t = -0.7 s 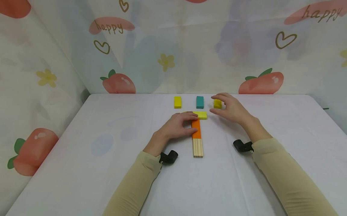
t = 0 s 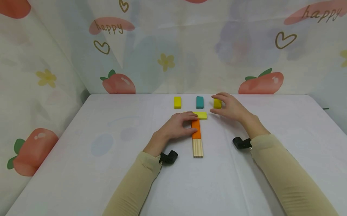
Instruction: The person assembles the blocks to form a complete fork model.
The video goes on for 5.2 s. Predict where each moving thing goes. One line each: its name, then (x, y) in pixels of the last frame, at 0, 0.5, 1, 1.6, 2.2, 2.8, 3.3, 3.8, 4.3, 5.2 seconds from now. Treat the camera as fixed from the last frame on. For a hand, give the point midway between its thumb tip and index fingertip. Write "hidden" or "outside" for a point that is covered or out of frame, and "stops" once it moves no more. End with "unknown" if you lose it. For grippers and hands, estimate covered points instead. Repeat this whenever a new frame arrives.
small yellow block: (217, 103) (217, 103) (217, 103) (217, 103) (217, 104) (216, 105) (216, 105) (215, 105) (213, 106) (210, 106)

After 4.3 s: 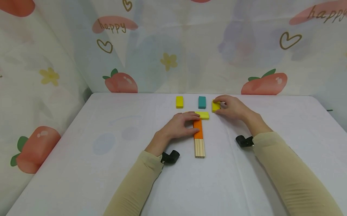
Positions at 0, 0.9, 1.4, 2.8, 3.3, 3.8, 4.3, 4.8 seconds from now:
small yellow block: (216, 106) (212, 106) hidden (209, 106) stops

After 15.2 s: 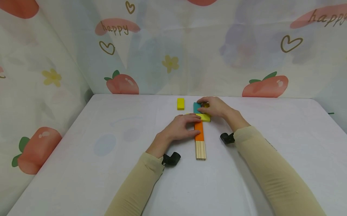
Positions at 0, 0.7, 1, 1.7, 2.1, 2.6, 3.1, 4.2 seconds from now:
right hand: (204, 106) (203, 106) (206, 106) (208, 107) (207, 111) (204, 115) (203, 117) (203, 118)

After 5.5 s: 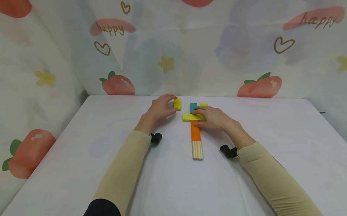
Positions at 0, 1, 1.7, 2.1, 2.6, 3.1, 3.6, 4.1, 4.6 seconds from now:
small yellow block: (177, 104) (177, 105) (177, 104) (177, 104) (179, 105) (180, 106) (182, 108) stops

